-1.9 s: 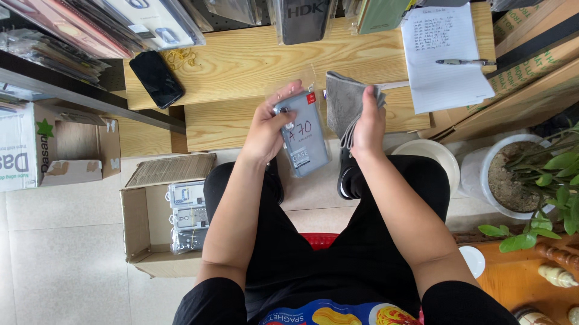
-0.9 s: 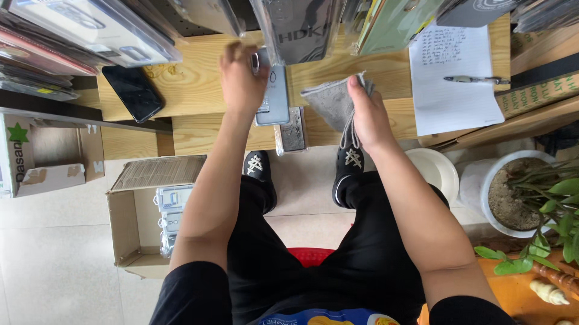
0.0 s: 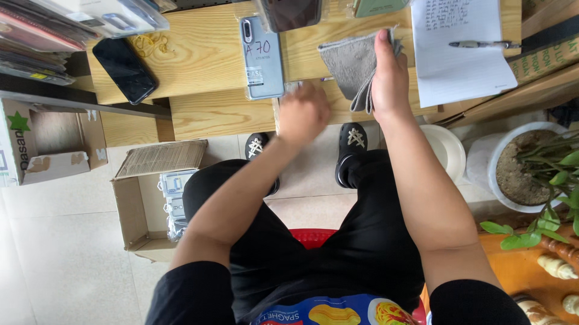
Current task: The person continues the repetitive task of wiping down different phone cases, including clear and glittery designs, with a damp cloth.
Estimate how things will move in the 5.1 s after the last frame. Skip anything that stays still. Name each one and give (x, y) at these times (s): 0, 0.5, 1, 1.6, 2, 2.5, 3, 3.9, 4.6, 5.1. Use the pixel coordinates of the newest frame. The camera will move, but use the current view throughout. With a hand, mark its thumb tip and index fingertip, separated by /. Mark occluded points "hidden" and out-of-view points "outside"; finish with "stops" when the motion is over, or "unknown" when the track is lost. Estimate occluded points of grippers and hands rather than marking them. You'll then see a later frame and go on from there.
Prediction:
glittery black-rimmed phone case in plastic bag: (288, 106) (284, 101) (312, 98) (298, 67) (308, 83) (312, 59) (280, 81) (270, 80) (267, 78) (278, 86)
folded gray cloth: (353, 65) (337, 65) (339, 53) (370, 49) (373, 67) (321, 113) (351, 119) (299, 140) (326, 129) (344, 118)
left hand: (317, 105)/(319, 105) (295, 124)/(264, 105) (327, 122)/(312, 118) (301, 104)/(278, 76) (316, 131)/(297, 71) (287, 134)/(301, 86) (271, 100)/(253, 59) (249, 107)/(245, 64) (286, 107)/(281, 84) (298, 112)/(298, 96)
right hand: (383, 37)/(385, 46) (365, 36)/(357, 56) (364, 22)/(357, 49) (398, 46)/(386, 32) (366, 106)/(381, 42) (291, 158)/(278, 120) (365, 96)/(362, 78) (288, 191)/(267, 157) (332, 130)/(328, 112) (353, 124)/(350, 99)

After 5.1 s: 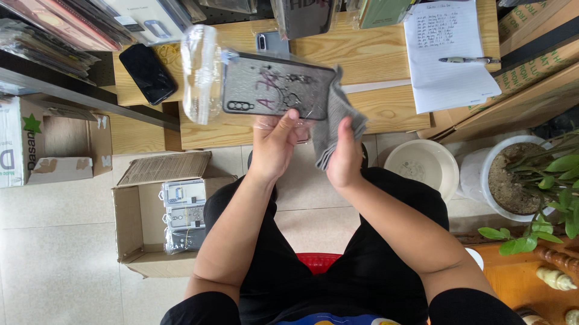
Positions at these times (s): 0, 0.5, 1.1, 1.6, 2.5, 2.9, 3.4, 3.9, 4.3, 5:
glittery black-rimmed phone case in plastic bag: (278, 88) (256, 78) (318, 108) (290, 100) (284, 106) (302, 123) (298, 168) (297, 174) (310, 143) (309, 161)
folded gray cloth: (337, 119) (317, 138) (365, 90) (337, 108) (328, 122) (347, 94) (315, 123) (318, 128) (346, 110) (322, 112)
left hand: (296, 110)/(296, 96) (277, 104)/(273, 98) (318, 142)/(310, 135) (300, 126)/(296, 106) (268, 108)/(251, 69) (292, 128)/(287, 81) (318, 142)/(328, 133) (320, 142)/(335, 134) (311, 146)/(318, 113) (306, 144)/(313, 107)
right hand: (346, 123)/(342, 103) (330, 139)/(326, 119) (387, 106)/(387, 88) (327, 105)/(314, 109) (320, 114)/(306, 120) (342, 128)/(330, 89) (304, 158)/(289, 127) (303, 166)/(286, 134) (349, 129)/(332, 108) (311, 149)/(294, 116)

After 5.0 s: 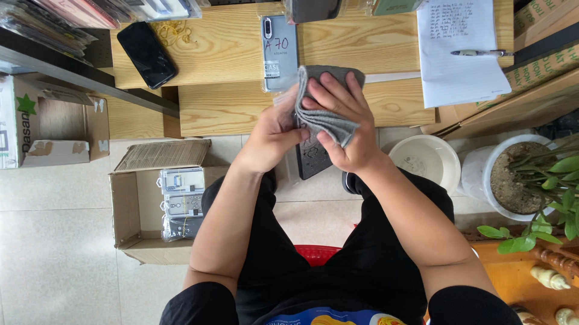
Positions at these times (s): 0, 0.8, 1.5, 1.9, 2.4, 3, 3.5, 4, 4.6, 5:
glittery black-rimmed phone case in plastic bag: (312, 153) (319, 147) (313, 174) (307, 180) (318, 153) (307, 171) (321, 147) (300, 133) (290, 115) (284, 86)
folded gray cloth: (329, 102) (343, 102) (320, 106) (317, 115) (336, 92) (312, 108) (347, 83) (324, 92) (338, 97) (294, 117)
left hand: (310, 135)/(320, 97) (318, 144)/(321, 89) (321, 142)/(332, 111) (310, 161)/(317, 126) (317, 145)/(309, 77) (317, 132)/(317, 81) (313, 126)/(326, 82) (263, 100)/(289, 64) (246, 86)/(267, 47) (252, 86)/(286, 57)
right hand: (316, 141)/(300, 106) (336, 131)/(329, 95) (311, 162)/(289, 110) (302, 171)/(281, 122) (329, 123)/(329, 80) (310, 152)/(290, 104) (354, 92)/(348, 70) (313, 125)/(317, 83) (335, 124)/(329, 90) (284, 163)/(272, 122)

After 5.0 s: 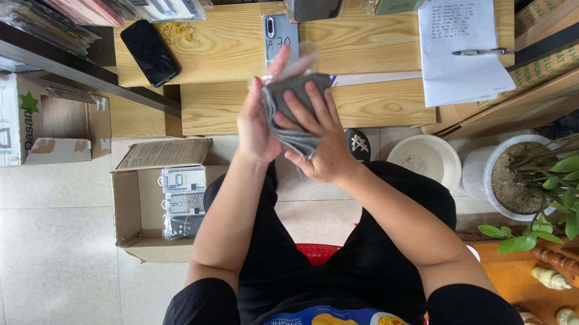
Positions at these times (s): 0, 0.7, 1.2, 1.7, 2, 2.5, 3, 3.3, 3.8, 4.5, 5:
glittery black-rimmed phone case in plastic bag: (288, 81) (288, 79) (273, 94) (317, 174) (321, 174) (309, 173) (268, 88) (260, 77) (322, 86) (283, 75) (311, 144)
folded gray cloth: (297, 113) (294, 120) (315, 131) (313, 103) (313, 108) (303, 119) (305, 130) (323, 123) (374, 96) (319, 116) (334, 92)
left hand: (256, 81)/(290, 53) (247, 79)/(269, 46) (211, 68)/(223, 32) (258, 87)/(308, 62) (260, 88)/(314, 66) (282, 102)/(296, 57) (209, 66)/(226, 44) (183, 69)/(191, 37) (222, 78)/(285, 57) (267, 82)/(266, 57) (304, 106)/(328, 92)
right hand: (287, 159)/(276, 118) (287, 161)/(271, 137) (319, 132)/(297, 149) (303, 143)/(291, 103) (308, 144)/(288, 113) (296, 161)/(278, 139) (295, 169)/(285, 151) (331, 112)/(338, 137) (366, 81)/(368, 76) (293, 156)/(290, 117) (312, 126)/(317, 86)

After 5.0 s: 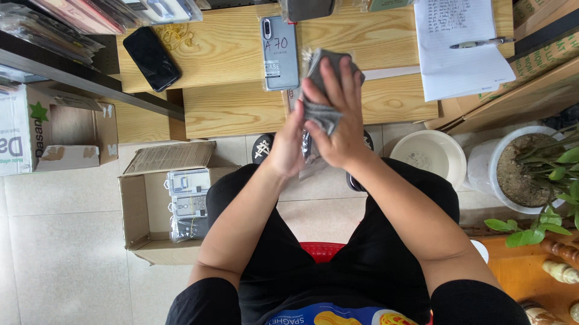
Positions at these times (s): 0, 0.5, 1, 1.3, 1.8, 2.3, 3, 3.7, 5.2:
glittery black-rimmed phone case in plastic bag: (308, 143) (328, 108) (296, 89) (325, 112) (300, 78) (315, 144) (309, 93) (323, 152) (306, 112)
folded gray cloth: (327, 90) (380, 67) (322, 100) (369, 68) (304, 129) (329, 84) (356, 81) (337, 82) (359, 97)
left hand: (299, 105)/(324, 91) (311, 119)/(316, 73) (289, 100)/(285, 70) (301, 119)/(307, 87) (284, 99)/(269, 52) (297, 118)/(315, 77) (292, 103)/(284, 60) (313, 125)/(323, 86) (304, 101)/(298, 73)
right hand: (308, 125)/(311, 85) (397, 69)/(388, 44) (309, 126)/(310, 87) (371, 82)/(364, 47) (288, 172)/(281, 130) (319, 115)/(323, 69) (347, 108)/(349, 66) (328, 112)/(317, 72) (333, 89)/(338, 90)

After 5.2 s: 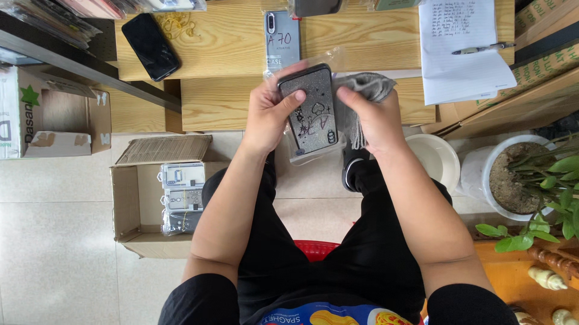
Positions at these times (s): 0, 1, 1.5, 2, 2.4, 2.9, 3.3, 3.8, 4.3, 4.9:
glittery black-rimmed phone case in plastic bag: (309, 110) (308, 132) (315, 128) (319, 117) (323, 122) (307, 157) (311, 157) (317, 131) (310, 165) (316, 143)
folded gray cloth: (364, 97) (331, 88) (357, 98) (366, 89) (364, 91) (316, 100) (322, 97) (345, 85) (315, 107) (342, 90)
left hand: (308, 99)/(304, 70) (318, 111)/(323, 86) (314, 106)/(319, 82) (302, 92)/(306, 71) (318, 107)/(318, 81) (318, 112)/(320, 94) (323, 124)/(327, 110) (317, 124)/(319, 80) (324, 118)/(328, 75) (315, 139)/(320, 76)
right hand: (338, 89)/(343, 90) (323, 105)/(320, 80) (340, 79)/(338, 81) (354, 74)/(354, 77) (351, 73)/(352, 78) (301, 135)/(289, 105) (306, 133)/(296, 98) (343, 96)/(337, 73) (307, 151)/(292, 109) (348, 106)/(333, 78)

